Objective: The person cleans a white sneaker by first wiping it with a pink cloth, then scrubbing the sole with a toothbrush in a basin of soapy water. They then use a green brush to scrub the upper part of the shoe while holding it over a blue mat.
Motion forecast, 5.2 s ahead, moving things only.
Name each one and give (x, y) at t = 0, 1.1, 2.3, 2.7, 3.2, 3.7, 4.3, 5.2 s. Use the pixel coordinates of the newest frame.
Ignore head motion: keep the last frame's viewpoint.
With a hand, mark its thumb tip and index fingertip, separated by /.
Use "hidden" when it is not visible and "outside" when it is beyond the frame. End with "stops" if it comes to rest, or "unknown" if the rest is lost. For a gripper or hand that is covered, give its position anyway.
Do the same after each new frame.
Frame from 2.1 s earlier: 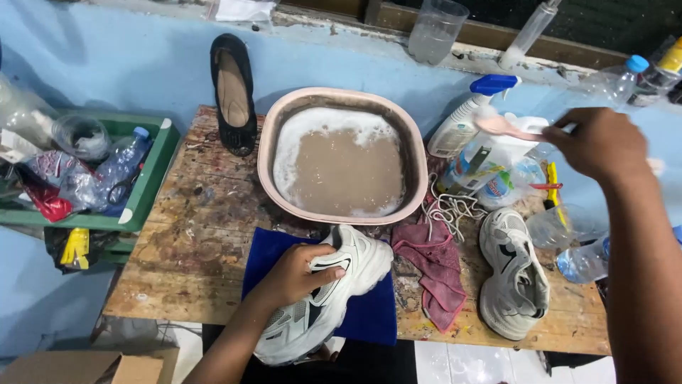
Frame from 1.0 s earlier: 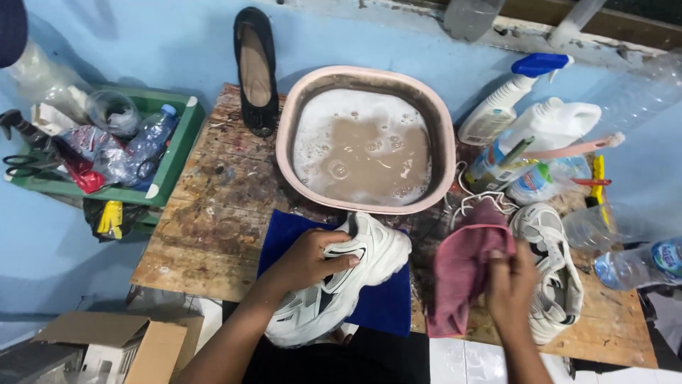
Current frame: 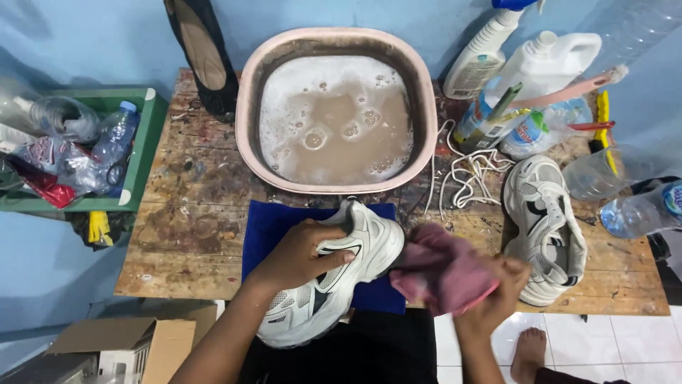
white sneaker with black sole: (332, 273) (321, 271) (329, 262) (327, 255) (328, 269) (330, 267) (337, 284) (327, 275)
pink cloth: (441, 272) (425, 279) (345, 303) (325, 314) (335, 315) (339, 330) (401, 272) (384, 268)
left hand: (355, 255)/(334, 257) (342, 247)/(341, 223) (341, 253)/(343, 228) (334, 246)/(335, 222) (342, 255)/(338, 245) (343, 256)/(334, 241) (364, 271)/(345, 276) (329, 312)/(314, 296)
right hand: (482, 279)/(484, 267) (414, 322)/(425, 317) (343, 349)/(344, 322) (255, 362)/(253, 362) (323, 318)/(333, 328) (261, 356)/(256, 354) (414, 219)/(420, 226) (369, 322)/(391, 284)

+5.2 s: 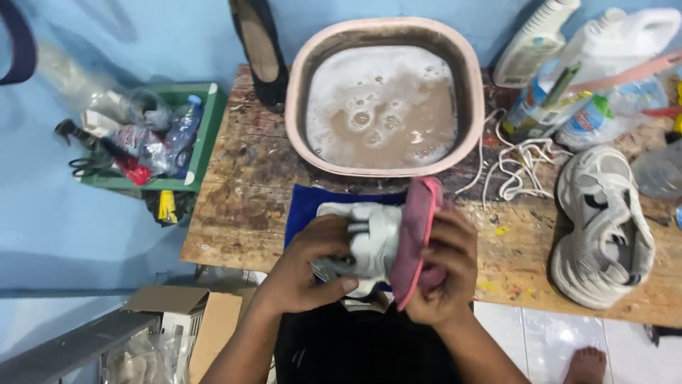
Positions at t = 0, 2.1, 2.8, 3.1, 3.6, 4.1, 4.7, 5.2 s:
white sneaker with black sole: (362, 247) (329, 259) (324, 260) (324, 254) (326, 256) (325, 272) (328, 264) (321, 264)
pink cloth: (418, 243) (384, 300) (434, 269) (396, 271) (425, 274) (397, 272) (415, 279) (390, 276)
left hand: (363, 281)/(350, 267) (312, 241)/(306, 241) (282, 245)/(284, 241) (281, 234)/(270, 240) (281, 242)/(274, 248) (297, 260)/(294, 243) (292, 255)/(289, 245) (268, 253)/(264, 253)
right hand: (400, 291)/(423, 257) (376, 344)/(384, 306) (431, 272)/(424, 273) (371, 287)/(366, 293) (439, 269)/(457, 260) (368, 291)/(381, 275) (423, 268)/(442, 253) (366, 286)/(360, 295)

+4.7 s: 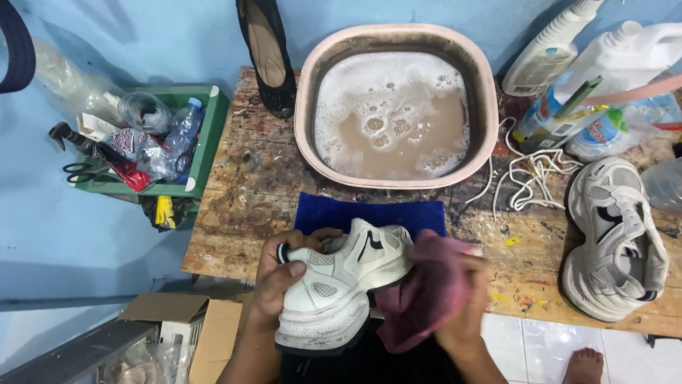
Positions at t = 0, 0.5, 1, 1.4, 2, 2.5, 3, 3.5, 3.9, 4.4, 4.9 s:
white sneaker with black sole: (341, 277) (332, 275) (317, 254) (317, 245) (326, 259) (337, 290) (399, 138) (404, 118) (395, 104) (392, 66) (384, 35)
pink cloth: (426, 290) (402, 288) (412, 274) (405, 266) (452, 282) (456, 294) (452, 295) (452, 289) (451, 286) (448, 286) (445, 289)
left hand: (304, 267)/(300, 257) (278, 265)/(273, 264) (246, 236)/(255, 222) (264, 224)/(262, 231) (285, 228)/(281, 245) (314, 317)/(284, 288) (346, 162)/(318, 146) (382, 128)/(359, 117) (374, 120)/(354, 112) (354, 91)/(331, 94) (320, 42)/(293, 72)
right hand: (435, 280)/(455, 265) (378, 299)/(371, 307) (429, 257)/(427, 253) (401, 271)/(404, 269) (493, 267)/(504, 257) (498, 264)/(505, 260) (496, 264)/(502, 261) (495, 263)/(492, 260) (495, 262)/(492, 258) (494, 260)/(492, 256) (483, 263)/(484, 260)

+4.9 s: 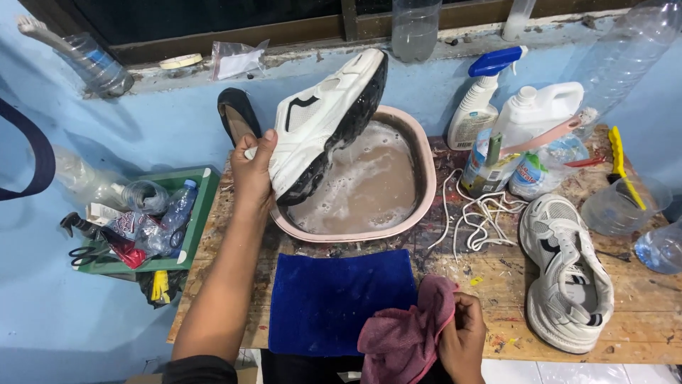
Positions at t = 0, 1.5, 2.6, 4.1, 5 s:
white sneaker with black sole: (322, 123) (291, 129) (299, 131) (289, 128) (298, 149)
pink cloth: (409, 333) (298, 279) stops
long-handled pink brush: (550, 134) (544, 133) (502, 131) (412, 173) (396, 128)
left hand: (271, 133)/(253, 157) (252, 131)/(244, 150) (259, 129)/(253, 140) (255, 135)/(240, 154) (275, 140)/(265, 149)
right hand: (446, 304)/(448, 301) (545, 135)/(557, 124) (521, 141)/(526, 135) (419, 179)/(428, 175) (401, 134)/(409, 131)

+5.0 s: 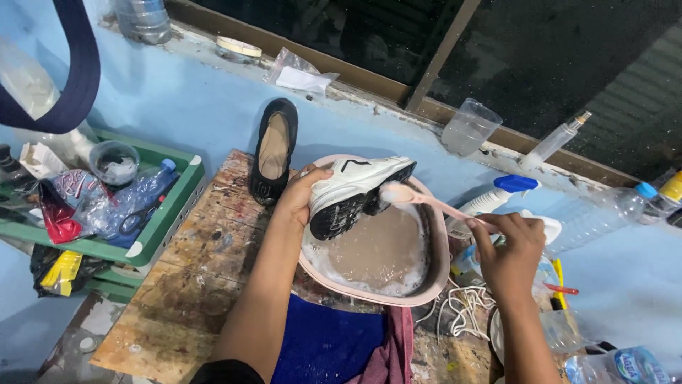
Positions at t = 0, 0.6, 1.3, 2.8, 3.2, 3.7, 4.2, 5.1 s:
long-handled pink brush: (439, 206) (427, 213) (420, 257) (454, 199) (408, 272) (477, 201) (419, 259) (425, 255)
left hand: (338, 175)/(322, 178) (337, 175)/(323, 177) (324, 170)/(308, 175) (321, 159)/(333, 163) stops
right hand: (467, 221)/(475, 222) (463, 228)/(467, 223) (444, 260)/(446, 254) (491, 221)/(496, 224) (438, 277)/(435, 272) (510, 224)/(520, 226) (455, 268)/(452, 262) (452, 267)/(454, 263)

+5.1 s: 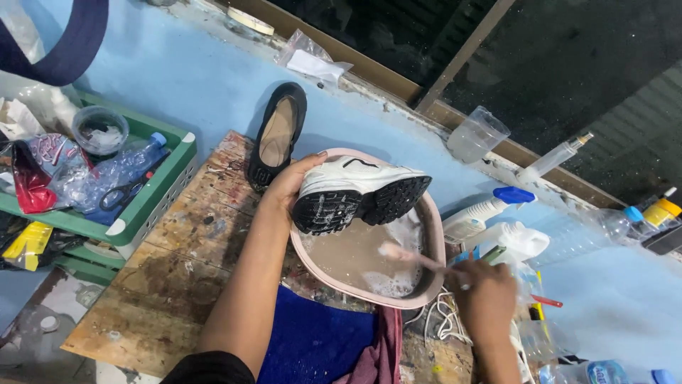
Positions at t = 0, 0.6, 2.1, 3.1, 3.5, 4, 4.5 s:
white sneaker with black sole: (358, 192) (357, 192) (359, 187) (360, 174) stops
long-handled pink brush: (424, 261) (488, 202) (407, 267) (419, 246) (421, 190) (406, 254) (428, 212)
left hand: (329, 158)/(336, 159) (329, 158)/(337, 161) (326, 155)/(322, 161) (331, 157)/(310, 164) (333, 160)/(315, 163) (334, 158)/(308, 165) (343, 160)/(318, 165)
right hand: (451, 276)/(453, 272) (519, 227)/(529, 231) (437, 271)/(440, 268) (455, 257)/(453, 254) (458, 206)/(466, 208) (431, 264)/(436, 260) (470, 230)/(473, 232)

